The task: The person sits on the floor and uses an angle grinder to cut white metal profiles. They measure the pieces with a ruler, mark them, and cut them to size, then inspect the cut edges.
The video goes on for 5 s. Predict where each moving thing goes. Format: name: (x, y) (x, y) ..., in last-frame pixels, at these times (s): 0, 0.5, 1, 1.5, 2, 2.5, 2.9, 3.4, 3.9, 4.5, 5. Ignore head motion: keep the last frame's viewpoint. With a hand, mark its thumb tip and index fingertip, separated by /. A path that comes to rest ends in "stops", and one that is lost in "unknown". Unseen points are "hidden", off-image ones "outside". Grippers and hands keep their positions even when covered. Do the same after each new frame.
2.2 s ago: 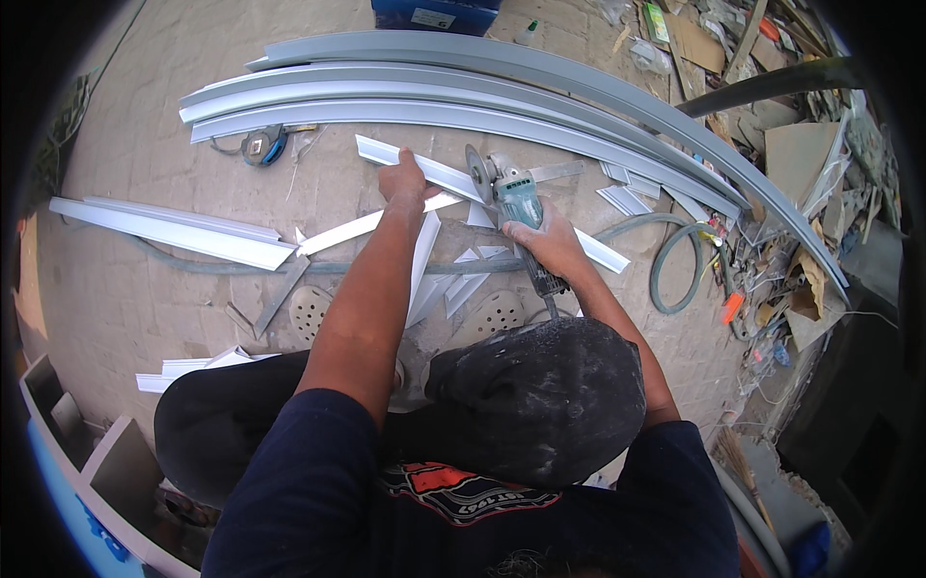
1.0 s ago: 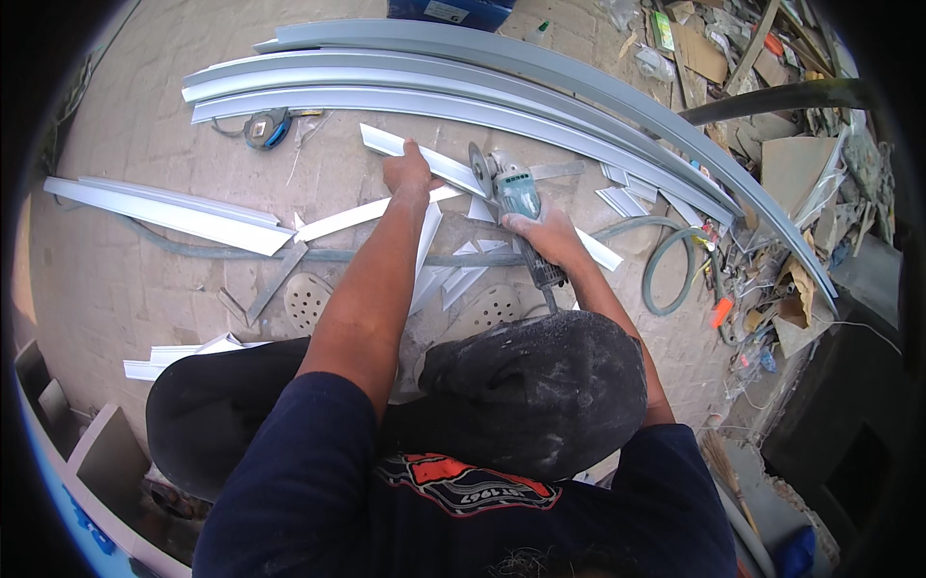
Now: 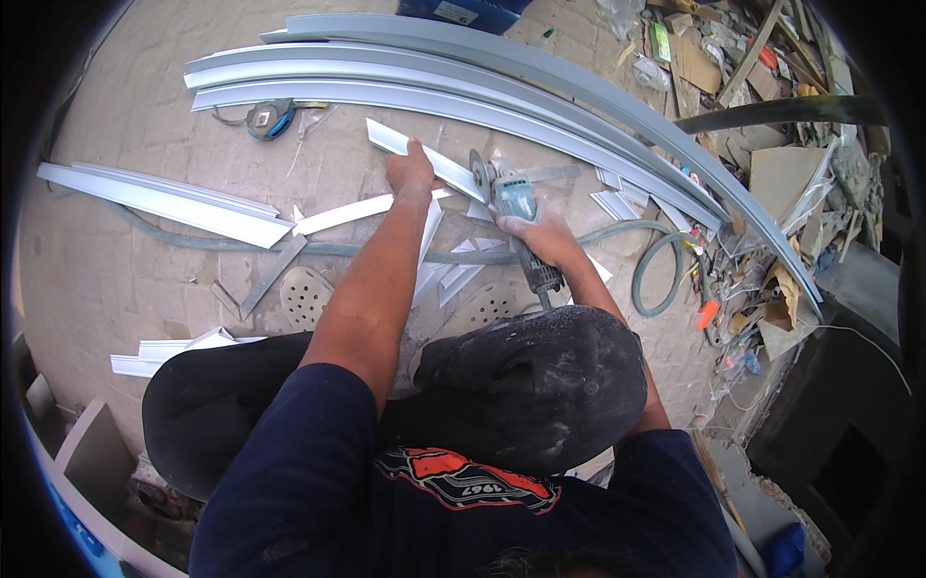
angle grinder: (515, 205) (524, 208) (595, 215) (602, 266) (594, 284) (595, 281) (614, 316) stops
short white mitred profile piece: (428, 159) (429, 156) (532, 226) (514, 209) (396, 128) (414, 83) (343, 58) (338, 144) (257, 134) (758, 160) (701, 338)
green pencil: hidden hidden hidden hidden hidden hidden hidden hidden hidden (763, 446) (703, 437)
left hand: (416, 137)/(411, 153) (416, 136)/(411, 151) (548, 257)/(532, 216) (519, 243)/(500, 218) (412, 82)/(409, 104) (461, 49)/(429, 70) (394, 25)/(367, 27) (378, 101)/(368, 100) (340, 47)/(350, 55) (861, 212)/(744, 34) (720, 383)/(737, 250)
right hand: (503, 220)/(526, 205) (512, 225)/(529, 209) (618, 210)/(585, 202) (619, 267)/(595, 251) (608, 281)/(585, 272) (574, 292)/(594, 299) (658, 368)/(665, 358) unknown

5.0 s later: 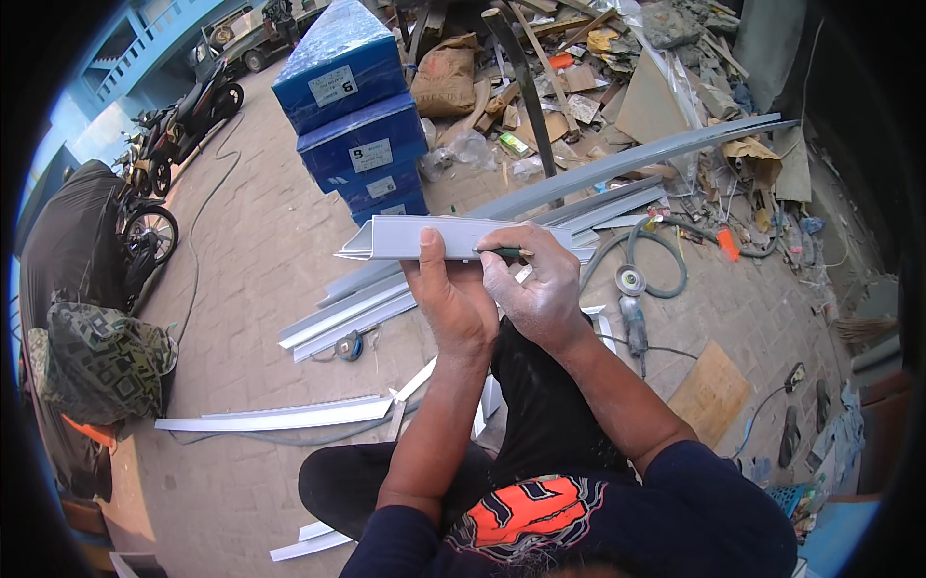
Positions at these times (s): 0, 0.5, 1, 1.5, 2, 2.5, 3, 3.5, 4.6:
short white mitred profile piece: (431, 238) (426, 252) (423, 256) (417, 254) (418, 259) (421, 256) (480, 262) (562, 225) (581, 236)
green pencil: (502, 251) (509, 252) (509, 255) (511, 254) (518, 249) (522, 241) hidden hidden (707, 439)
left hand: (427, 237)/(422, 219) (407, 253)/(408, 229) (404, 259)/(402, 233) (392, 256)/(392, 233) (393, 259)/(396, 236) (394, 256)/(405, 234) (460, 251)/(453, 250) (317, 360)/(316, 364) (325, 331)/(331, 331)
right hand: (498, 250)/(496, 234) (494, 253)/(495, 239) (495, 257)/(494, 243) (498, 257)/(497, 243) (504, 256)/(505, 241) (512, 248)/(507, 236) (509, 286)/(510, 264) (585, 231)/(583, 214) (706, 434)/(707, 436)

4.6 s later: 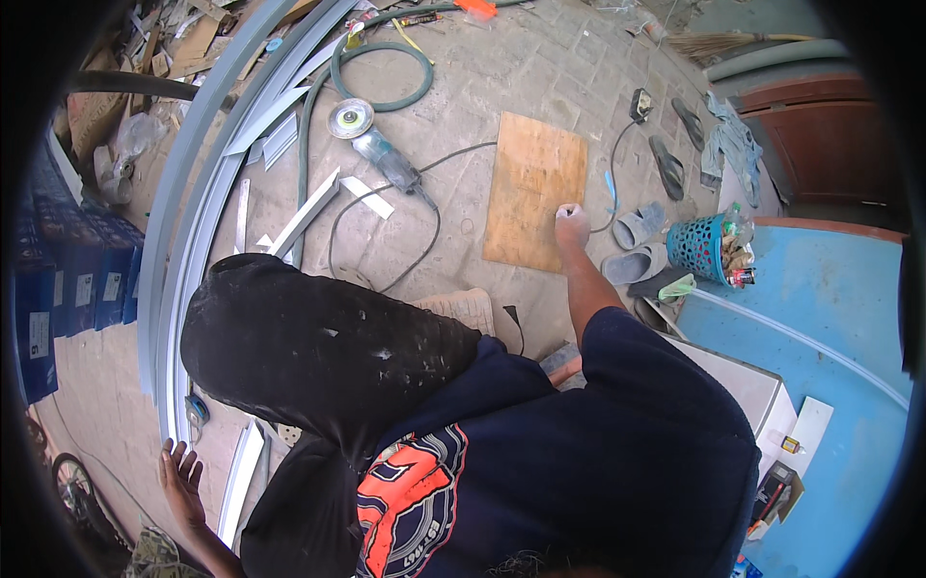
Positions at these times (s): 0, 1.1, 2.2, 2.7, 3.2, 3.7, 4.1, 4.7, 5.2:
green pencil: (569, 212) (560, 239) stops
right hand: (564, 209)/(566, 209) (525, 257)/(553, 233) stops

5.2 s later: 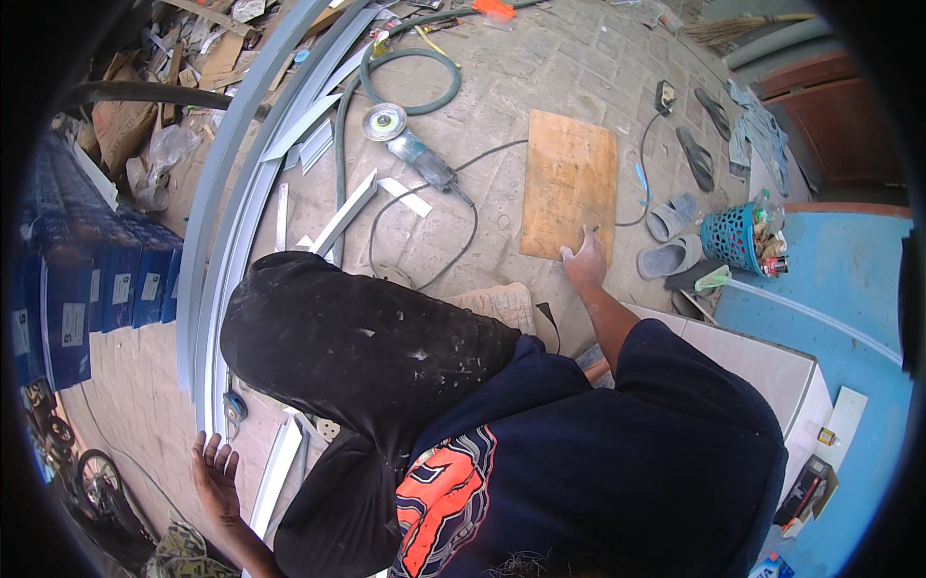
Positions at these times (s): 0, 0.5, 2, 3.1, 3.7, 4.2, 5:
green pencil: (595, 230) (596, 232) hidden (588, 162) (586, 149) (613, 237) (597, 237)
left hand: (192, 451)/(201, 432) (195, 450)/(207, 432) (209, 431)/(226, 424) (191, 427)/(204, 414) (179, 426)/(191, 412) (178, 427)/(189, 409) (178, 449)/(187, 427)
right hand: (564, 249)/(588, 226) (567, 248)/(591, 227) (326, 199)/(305, 190) (579, 161)/(585, 163) (584, 150)/(592, 154) (601, 237)/(611, 231) (566, 262)/(594, 235)

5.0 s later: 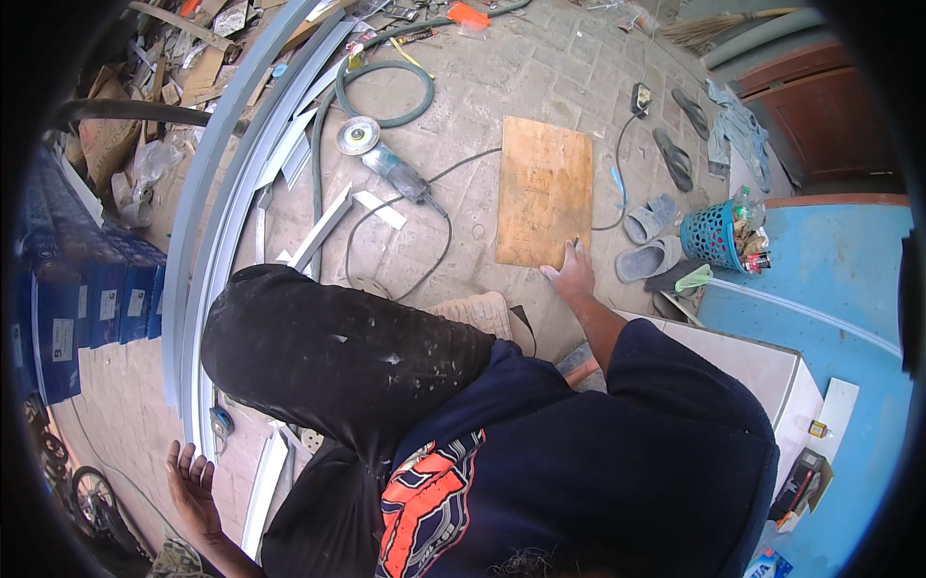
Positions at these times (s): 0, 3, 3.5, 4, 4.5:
short white mitred profile piece: hidden (376, 503) (330, 519) (279, 533) (299, 446)
left hand: (166, 463)/(174, 441) (374, 510)/(368, 520) (361, 506)/(353, 511) (270, 526)/(281, 528) (309, 449)/(308, 450)
right hand: (543, 268)/(571, 241) (85, 384)/(69, 363) (340, 208)/(346, 198) (357, 254)/(358, 244) (338, 277)/(337, 267)

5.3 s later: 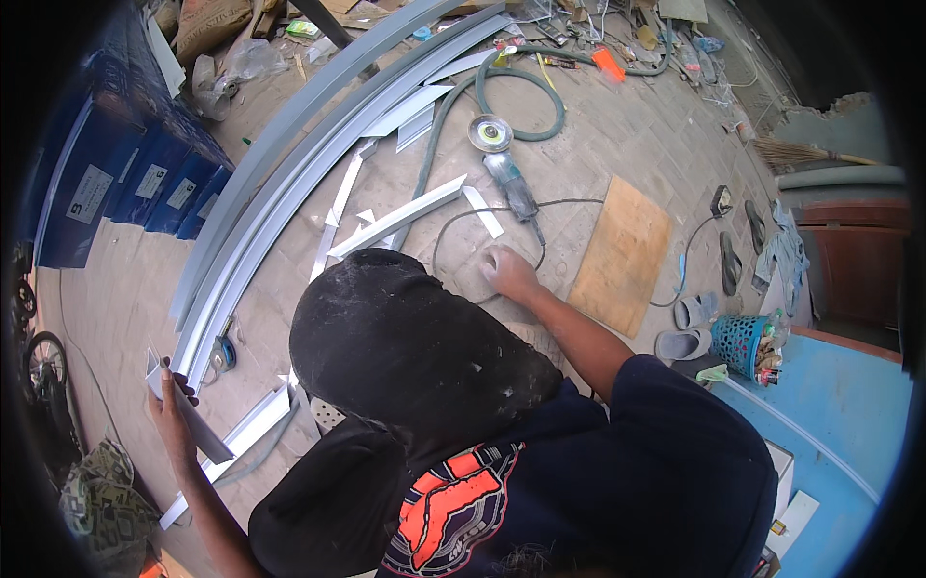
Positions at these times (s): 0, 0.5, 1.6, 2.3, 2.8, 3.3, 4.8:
short white mitred profile piece: (188, 412) (204, 410) (223, 464) (195, 492) (174, 477) (181, 460) hidden
long steel ruler: (331, 224) (331, 224) (335, 260) (279, 299) (227, 357) (233, 369) (341, 211)
left hand: (167, 372)/(172, 363) (199, 382)/(203, 378) (191, 497)/(190, 455) (190, 550)/(174, 521) (169, 537)/(153, 508) (162, 511)/(159, 499) (331, 383)/(322, 374)
right hand: (484, 266)/(488, 256) (435, 246)/(431, 234) (326, 250)/(316, 246) (257, 272)/(275, 254) (211, 337)/(227, 314) (223, 355)/(234, 336) (391, 221)/(395, 212)

